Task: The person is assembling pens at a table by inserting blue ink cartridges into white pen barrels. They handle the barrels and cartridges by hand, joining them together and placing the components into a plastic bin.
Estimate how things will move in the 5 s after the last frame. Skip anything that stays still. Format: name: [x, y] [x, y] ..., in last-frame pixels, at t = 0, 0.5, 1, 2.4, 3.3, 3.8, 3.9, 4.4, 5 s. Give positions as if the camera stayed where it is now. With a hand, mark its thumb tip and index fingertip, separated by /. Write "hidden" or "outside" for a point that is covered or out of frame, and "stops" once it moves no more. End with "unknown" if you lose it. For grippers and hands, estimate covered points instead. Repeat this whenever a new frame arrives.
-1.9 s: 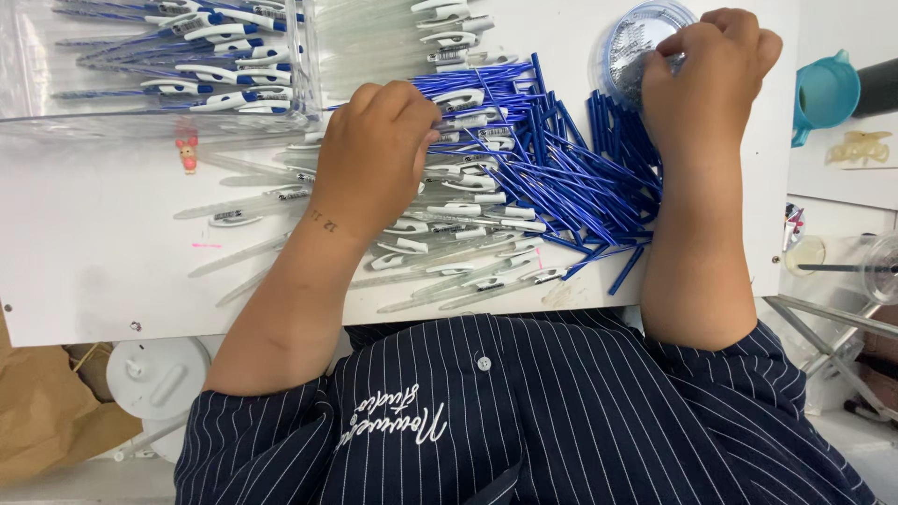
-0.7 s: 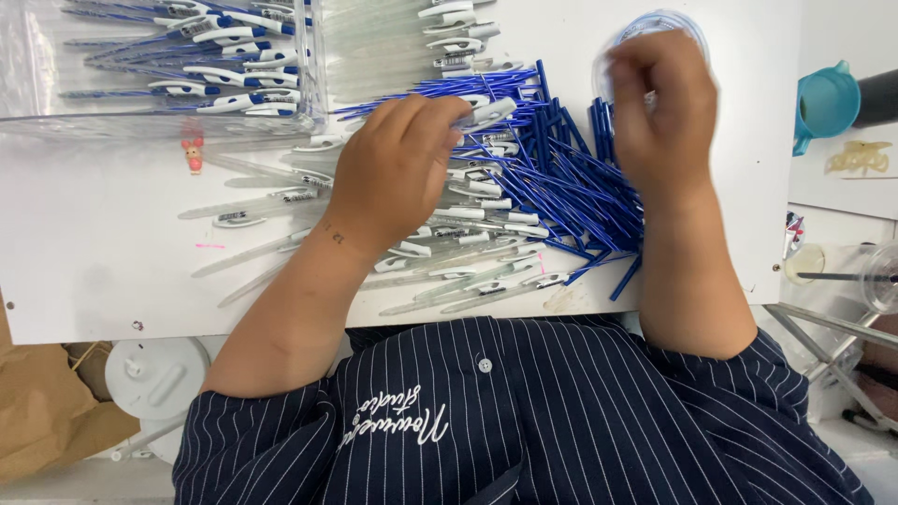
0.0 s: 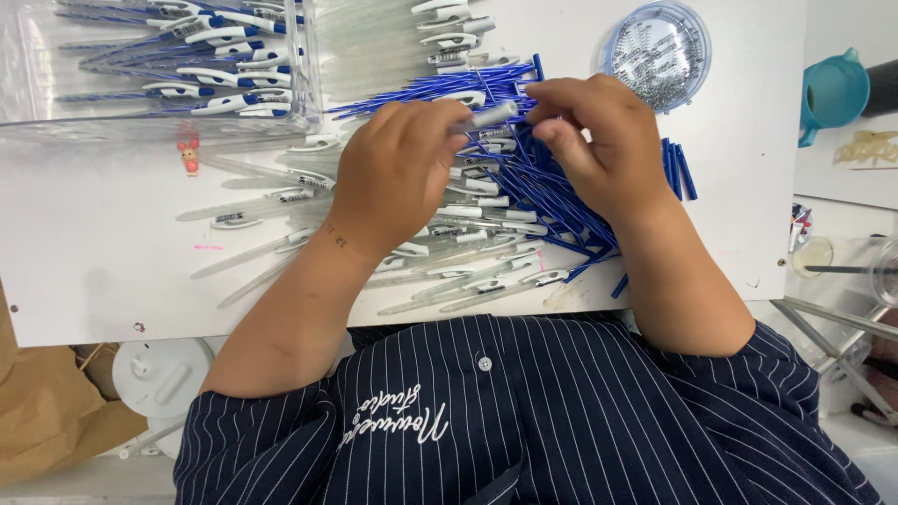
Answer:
clear pen barrel with white clip: [474, 121] [463, 111] [456, 96] [471, 110] [478, 117] [480, 121] [479, 120] [488, 135] [496, 147]
dark blue pen plunger: hidden hidden hidden hidden [544, 109] [548, 114] [544, 112] [534, 134] [490, 75]
left hand: [457, 137]/[463, 122] [457, 131]/[450, 107] [439, 116]/[445, 91] [459, 132]/[458, 107] [457, 132]/[467, 114] [461, 139]/[469, 118] [458, 135]/[467, 115] [465, 148]/[474, 131] [474, 164]/[483, 147]
right hand: [540, 122]/[530, 89] [521, 125]/[526, 130] [597, 71]/[584, 68] [550, 87]/[557, 96] [569, 97]/[553, 114] [547, 128]/[545, 103] [559, 106]/[550, 106] [541, 124]/[535, 142] [546, 122]/[535, 174]

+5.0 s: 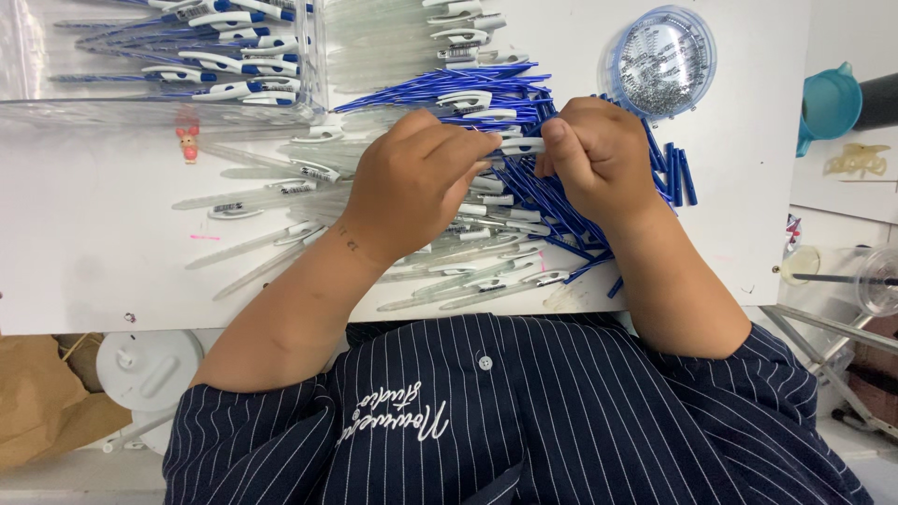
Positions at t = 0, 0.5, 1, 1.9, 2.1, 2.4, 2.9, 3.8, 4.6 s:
clear pen barrel with white clip: [502, 146] [412, 24] hidden hidden hidden hidden hidden hidden hidden
clear pen barrel with white clip: [462, 100] [462, 100] [462, 100] [455, 102] [455, 103] [456, 105] [455, 98] [471, 101] [491, 130]
dark blue pen plunger: [500, 72] [456, 7] hidden hidden hidden hidden hidden hidden hidden
left hand: [480, 162]/[491, 145] [337, 84]/[378, 28] [408, 90]/[430, 71] [425, 124]/[432, 109] [419, 119]/[431, 119] [405, 123]/[439, 109] [421, 114]/[438, 101] [434, 118]/[458, 98] [441, 147]/[482, 123]
right hand: [554, 122]/[540, 174] [644, 56]/[614, 46] [666, 36]/[663, 32] [653, 56]/[663, 49] [673, 37]/[681, 35] [684, 33]/[680, 15] [683, 25]/[686, 50] [597, 145]/[594, 136] [547, 128]/[548, 125]

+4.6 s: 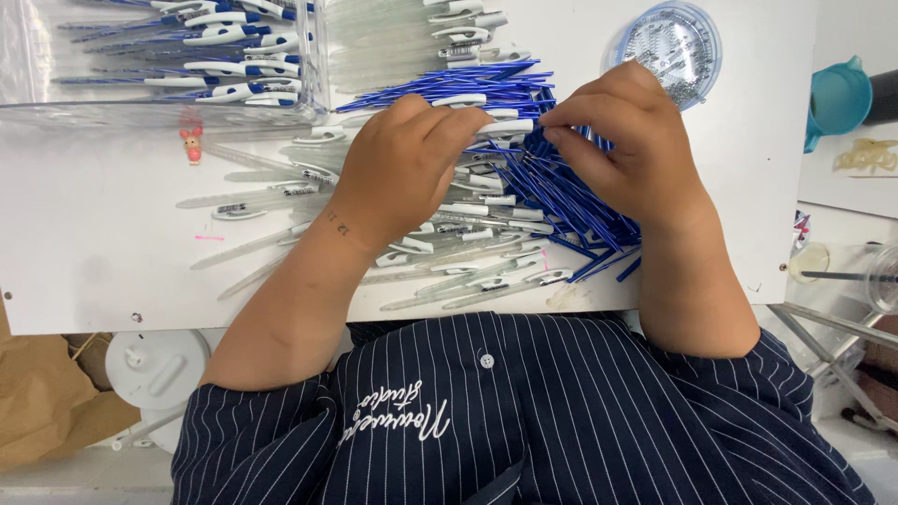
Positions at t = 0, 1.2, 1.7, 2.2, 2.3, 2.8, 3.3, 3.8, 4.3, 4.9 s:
clear pen barrel with white clip: [491, 129] [477, 100] [484, 109] [492, 119] [495, 125] [475, 100] [489, 114] [491, 117] [492, 121] [503, 133]
thin blue ink cartridge: hidden [563, 94] [663, 92] [648, 96] [616, 108] hidden hidden hidden hidden hidden
dark blue pen plunger: hidden hidden hidden hidden hidden hidden hidden [569, 105] [550, 117] [549, 127]
left hand: [441, 147]/[483, 122] [440, 115]/[467, 94] [451, 125]/[475, 101] [461, 134]/[485, 115] [464, 137]/[484, 121] [447, 116]/[464, 93] [451, 123]/[479, 106] [437, 140]/[479, 114] [453, 139]/[482, 115] [477, 157]/[489, 87]
right hand: [548, 126]/[548, 123] [562, 117]/[568, 61] [667, 90]/[613, 86] [651, 96]/[601, 89] [608, 109]/[570, 97] [555, 123]/[556, 97] [578, 116]/[572, 118] [616, 84]/[615, 84] [577, 106]/[575, 112] [561, 118]/[558, 119]

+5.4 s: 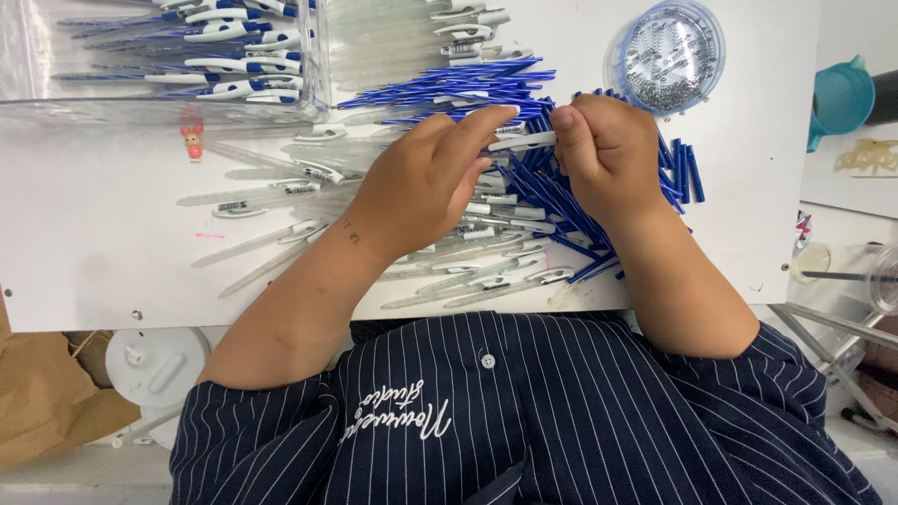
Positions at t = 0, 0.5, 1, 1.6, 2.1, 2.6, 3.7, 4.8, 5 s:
clear pen barrel with white clip: [514, 143] [319, 16] hidden hidden hidden hidden hidden hidden hidden
clear pen barrel with white clip: hidden hidden hidden [450, 91] [488, 98] [499, 116] [476, 70] [477, 72] [489, 79]
thin blue ink cartridge: hidden hidden hidden hidden hidden hidden [578, 73] [453, 86] [458, 94]
dark blue pen plunger: [466, 70] [373, 9] hidden hidden hidden hidden hidden hidden hidden
left hand: [485, 166]/[507, 115] [290, 61]/outside [406, 98]/[423, 36] [406, 99]/[418, 92] [435, 112]/[466, 95] [448, 122]/[476, 114] [442, 96]/[453, 79] [447, 103]/[455, 83] [455, 105]/[460, 91]
right hand: [563, 109]/[569, 160] [678, 36]/[639, 46] [671, 43]/[682, 28] [661, 60]/[665, 57] [600, 69]/[590, 62] [552, 111]/[550, 110] [615, 64]/[608, 60] [595, 72]/[587, 38] [569, 74]/[558, 32]

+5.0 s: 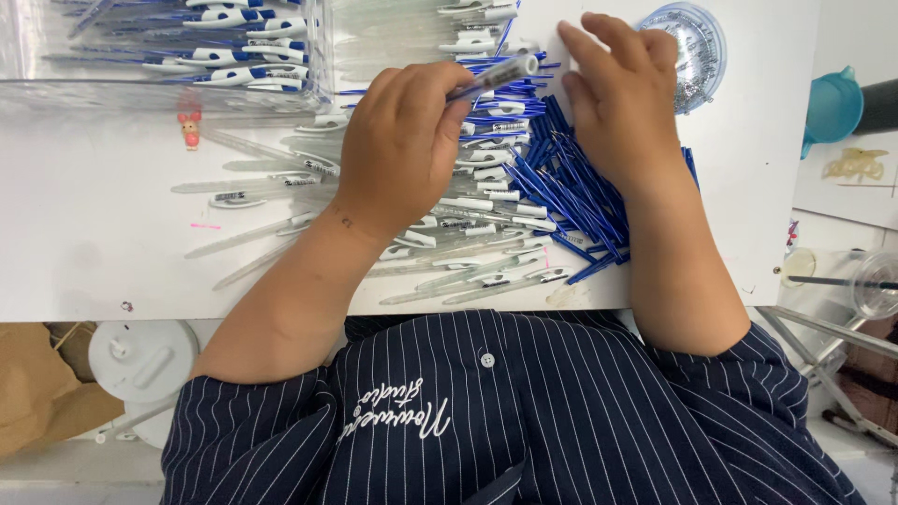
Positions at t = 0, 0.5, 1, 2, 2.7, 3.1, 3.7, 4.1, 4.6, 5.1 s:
clear pen barrel with white clip: [495, 76] [503, 84] [497, 82] [511, 111] [506, 86] [414, 67] [258, 35] stops
dark blue pen plunger: hidden [560, 77] [590, 58] [558, 107] [557, 82] hidden hidden hidden hidden hidden
left hand: [463, 100]/[468, 87] [466, 108]/[469, 88] [462, 103]/[464, 85] [481, 131]/[482, 121] [444, 94]/[483, 60] [246, 33]/outside [410, 104]/[430, 68] [420, 98]/[427, 90] [407, 107]/[441, 74] [465, 130]/[450, 77]
right hand: [574, 74]/[564, 31] [576, 81]/[569, 71] [627, 70]/[634, 62] [566, 100]/[565, 106] [609, 77]/[581, 74] [667, 32]/[671, 15] [656, 66]/[660, 59] [660, 67]/[663, 70] [664, 66]/[665, 59] [682, 57]/[679, 54]

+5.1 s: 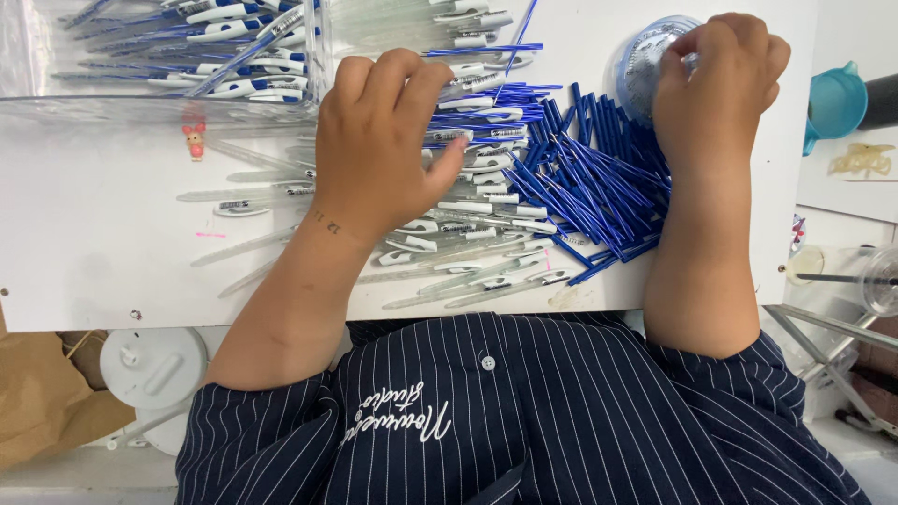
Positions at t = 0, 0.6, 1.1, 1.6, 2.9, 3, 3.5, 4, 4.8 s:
clear pen barrel with white clip: [460, 86] [495, 104] [506, 112] [495, 91] [496, 99] [501, 105] [496, 98] [493, 96] [503, 105]
thin blue ink cartridge: hidden hidden hidden hidden [664, 69] [651, 73] [600, 66] [593, 76] [470, 114]
left hand: [461, 136]/[444, 85] [457, 111]/[467, 102] [467, 118]/[477, 111] [453, 102]/[463, 96] [460, 112]/[467, 102] [468, 115]/[472, 105] [460, 111]/[466, 98] [456, 110]/[462, 100] [471, 120]/[468, 113]
right hand: [677, 58]/[674, 55] [596, 77]/[592, 82] [551, 113]/[543, 82] [499, 120]/[494, 105] [621, 76]/[622, 65] [607, 83]/[612, 70] [608, 72]/[600, 66] [638, 59]/[603, 57] [576, 93]/[589, 97]

